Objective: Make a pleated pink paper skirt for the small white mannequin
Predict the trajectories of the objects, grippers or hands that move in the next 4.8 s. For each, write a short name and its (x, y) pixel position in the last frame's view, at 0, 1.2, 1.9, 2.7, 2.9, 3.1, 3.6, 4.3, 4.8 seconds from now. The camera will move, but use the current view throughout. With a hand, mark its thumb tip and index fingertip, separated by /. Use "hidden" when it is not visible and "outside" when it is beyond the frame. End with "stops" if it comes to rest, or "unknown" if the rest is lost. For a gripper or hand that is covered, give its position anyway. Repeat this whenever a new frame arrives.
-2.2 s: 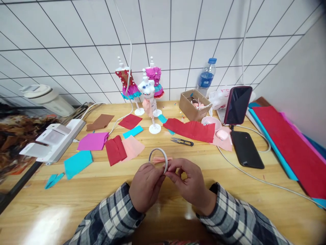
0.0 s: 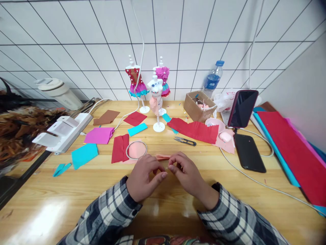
left hand: (164, 170)/(164, 173) (166, 170)/(166, 176) (165, 173)/(169, 175) (164, 179)/(170, 179) (162, 178)/(169, 178) (163, 181)/(170, 181) (163, 174)/(168, 175) (166, 173)/(171, 171) (174, 157)/(171, 144)
right hand: (169, 165)/(170, 168) (172, 167)/(170, 163) (170, 170)/(169, 172) (195, 148)/(188, 140) (173, 167)/(167, 164) (167, 175)/(165, 173) (169, 172)/(164, 170) (172, 169)/(171, 172) (187, 152)/(187, 151)

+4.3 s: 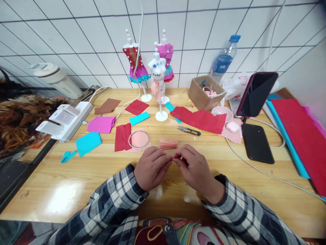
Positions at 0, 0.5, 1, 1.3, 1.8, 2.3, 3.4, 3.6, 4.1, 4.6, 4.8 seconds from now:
left hand: (169, 162)/(173, 160) (177, 147)/(174, 134) (173, 145)/(172, 146) (171, 148)/(172, 146) (171, 149)/(172, 146) (173, 146)/(172, 148) (173, 146)/(172, 147) (173, 146)/(172, 148) stops
right hand: (174, 159)/(173, 161) (190, 142)/(190, 141) (184, 148)/(181, 138) (182, 150)/(176, 144) (180, 151)/(173, 146) (179, 150)/(173, 148) (179, 147)/(175, 145) (180, 144)/(178, 142) (178, 146)/(182, 141) (174, 146)/(181, 141) (175, 146)/(180, 142)

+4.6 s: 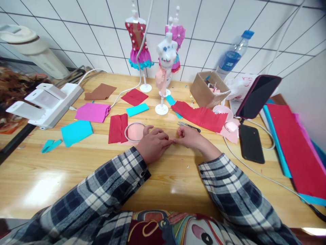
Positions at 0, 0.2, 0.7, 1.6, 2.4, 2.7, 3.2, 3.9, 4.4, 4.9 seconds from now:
left hand: (171, 144)/(172, 145) (171, 144)/(172, 144) (171, 144)/(172, 144) (169, 142)/(171, 144) (172, 143)/(172, 144) (174, 141)/(172, 142) (174, 142)/(173, 141) (175, 142)/(172, 143) (174, 139)/(171, 140) (172, 139)/(170, 138)
right hand: (173, 142)/(180, 137) (173, 141)/(179, 138) (174, 141)/(178, 141) (175, 141)/(177, 142) (179, 144)/(178, 141) (177, 141)/(175, 139) (178, 143)/(176, 143) (177, 141)/(176, 143) (177, 140)/(177, 142) (179, 137)/(180, 136)

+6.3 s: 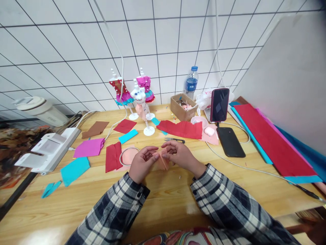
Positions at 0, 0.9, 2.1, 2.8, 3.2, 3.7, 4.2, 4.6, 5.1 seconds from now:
thin white tape roll: (129, 157) (129, 157) (131, 157) (143, 150) (154, 156) (152, 158) (150, 159) (150, 162) (151, 168)
pleated pink paper: (162, 161) (170, 161) (160, 153) stops
left hand: (159, 153)/(157, 148) (166, 172)/(171, 171) (129, 165)/(127, 162) (144, 158)/(143, 156) (157, 165)/(157, 165) (156, 166)/(157, 167) (156, 167)/(157, 168) (158, 170)/(158, 172) (156, 167)/(152, 172)
right hand: (162, 155)/(163, 149) (176, 174)/(172, 173) (182, 179)/(180, 181) (177, 144)/(174, 139) (161, 161)/(158, 156) (162, 161)/(157, 153) (162, 161)/(158, 157) (162, 163)/(162, 162) (162, 169)/(159, 174)

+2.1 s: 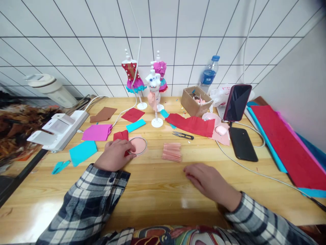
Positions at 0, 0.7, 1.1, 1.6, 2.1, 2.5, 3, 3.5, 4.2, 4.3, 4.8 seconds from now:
thin white tape roll: (137, 146) (152, 140) (164, 147) (161, 150) (160, 150) (159, 154) (160, 160) (152, 152) (134, 141) stops
small piece of double-sided tape: hidden hidden hidden hidden hidden hidden hidden hidden (163, 166) (164, 164) (164, 158)
left hand: (134, 154)/(133, 151) (152, 148)/(151, 147) (165, 157)/(165, 157) (164, 158)/(164, 159) (164, 159)/(165, 161) (165, 162)/(164, 164) (164, 159)/(159, 163) (155, 159)/(153, 163) (133, 142)/(132, 144) (139, 144)/(138, 143) (168, 162)/(165, 165)
right hand: (188, 174)/(185, 176) (188, 139)/(185, 133) (169, 154)/(168, 148) (171, 154)/(167, 145) (171, 155)/(167, 150) (169, 156)/(170, 155) (170, 162)/(167, 167) (166, 164)/(164, 149) (167, 166)/(164, 166) (171, 156)/(169, 158) (168, 160)/(168, 162)

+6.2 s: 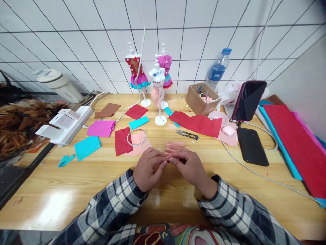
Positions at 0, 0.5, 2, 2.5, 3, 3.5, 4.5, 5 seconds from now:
left hand: (166, 161)/(169, 163) (164, 160)/(168, 162) (166, 164)/(174, 163) (167, 163)/(172, 164) (168, 162)/(170, 164) (166, 160)/(165, 146) (168, 160)/(164, 156) (168, 160)/(167, 157)
right hand: (169, 158)/(166, 158) (168, 163)/(162, 160) (180, 152)/(173, 149) (171, 161)/(170, 162) (172, 161)/(168, 160) (179, 160)/(172, 159) (171, 158)/(174, 139) (171, 158)/(172, 141)

